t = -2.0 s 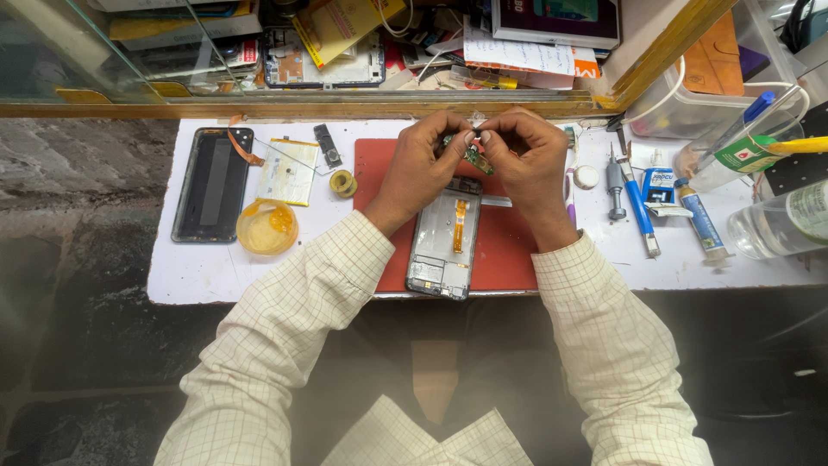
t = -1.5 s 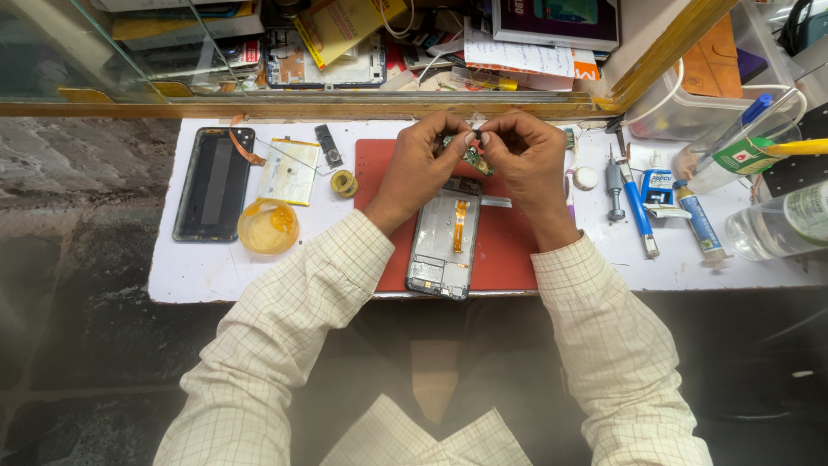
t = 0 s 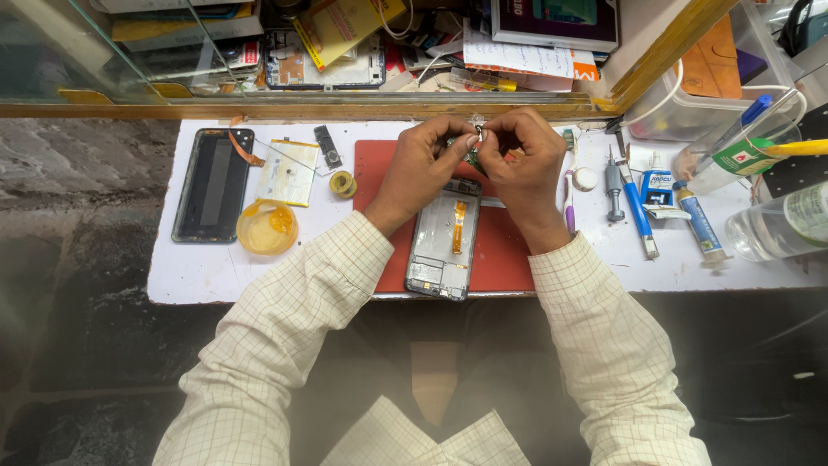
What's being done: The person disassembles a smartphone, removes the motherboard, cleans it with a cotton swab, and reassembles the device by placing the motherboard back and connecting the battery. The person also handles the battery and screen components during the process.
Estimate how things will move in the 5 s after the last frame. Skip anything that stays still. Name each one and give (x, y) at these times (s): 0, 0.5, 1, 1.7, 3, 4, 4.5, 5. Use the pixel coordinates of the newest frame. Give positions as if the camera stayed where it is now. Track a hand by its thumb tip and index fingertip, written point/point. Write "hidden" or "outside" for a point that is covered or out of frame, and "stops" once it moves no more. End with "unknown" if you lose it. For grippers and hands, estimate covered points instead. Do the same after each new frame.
small green circuit board: (470, 154) (470, 154) (469, 153) (470, 152) (469, 147) (463, 146) (471, 133) (472, 140)
left hand: (472, 139)/(478, 133) (469, 136)/(475, 130) (471, 138)/(478, 130) (470, 137)/(474, 131) (463, 133)/(464, 122) (463, 133)/(456, 104) (468, 140)/(466, 107) (465, 135)/(466, 122)
right hand: (487, 133)/(490, 129) (488, 132)/(489, 130) (482, 135)/(483, 134) (481, 135)/(483, 132) (484, 130)/(481, 126) (478, 143)/(470, 131) (485, 132)/(483, 121) (485, 133)/(482, 122)

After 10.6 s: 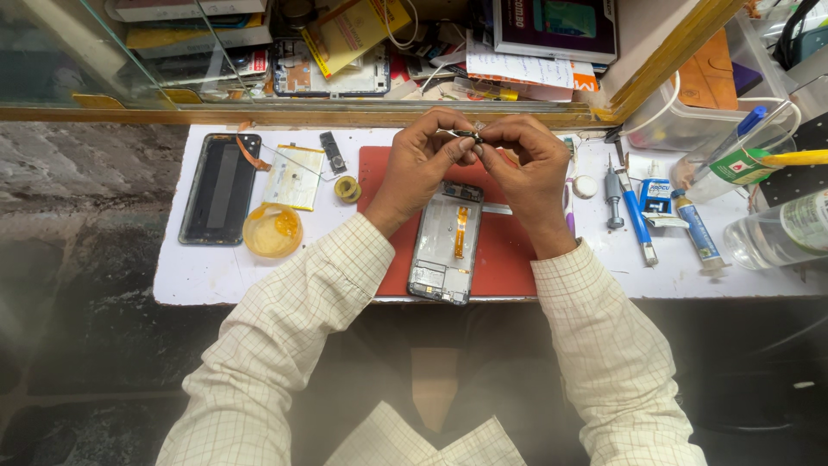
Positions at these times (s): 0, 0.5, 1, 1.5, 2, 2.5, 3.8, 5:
small green circuit board: (471, 137) (473, 138) (474, 135) (477, 141) (472, 142) (464, 145) (464, 143) (472, 164)
left hand: (468, 140)/(470, 131) (467, 142)/(475, 129) (464, 138)/(467, 126) (457, 146)/(468, 134) (460, 146)/(462, 138) (458, 150)/(457, 143) (460, 139)/(450, 145) (467, 147)/(467, 146)

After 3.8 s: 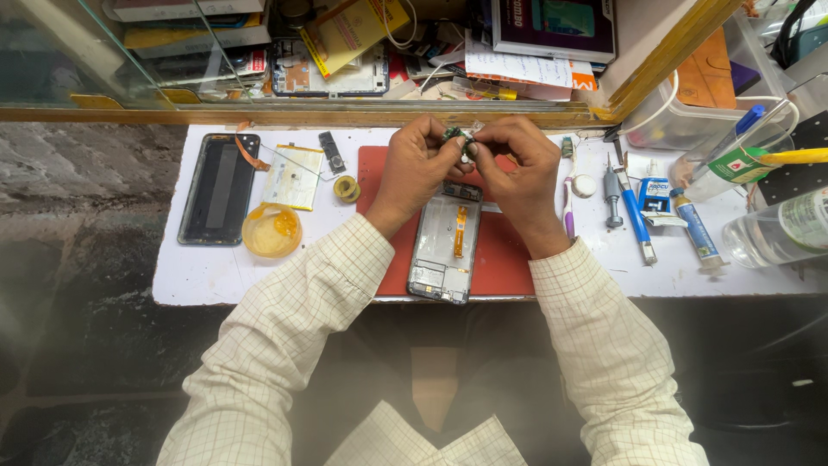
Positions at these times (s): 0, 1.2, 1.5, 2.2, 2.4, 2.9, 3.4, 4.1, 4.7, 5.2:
small green circuit board: (464, 142) (472, 163) (471, 163) (473, 164) (473, 164) (469, 168) stops
left hand: (461, 139)/(450, 144) (467, 146)/(467, 145) (467, 145)/(468, 147) (467, 146)/(472, 143) (467, 145)/(473, 142) (467, 145)/(467, 145) stops

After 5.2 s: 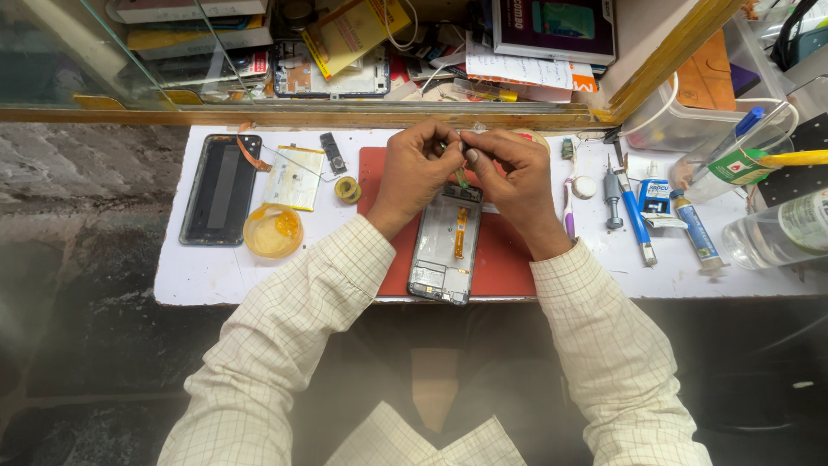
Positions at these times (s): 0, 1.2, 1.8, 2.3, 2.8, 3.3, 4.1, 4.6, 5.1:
small green circuit board: (462, 170) (461, 153) (467, 156) (468, 153) (467, 149) (466, 149) (464, 151) stops
left hand: (462, 143)/(462, 146) (464, 150)/(465, 124) (468, 149)/(471, 129) (467, 146)/(463, 133) stops
right hand: (468, 154)/(463, 135) (491, 143)/(491, 135) (482, 145)/(493, 136) (481, 145)/(504, 137) (484, 144)/(504, 136) (482, 144)/(503, 138) (482, 145)/(502, 136) (480, 146)/(499, 136) (478, 149)/(493, 141)

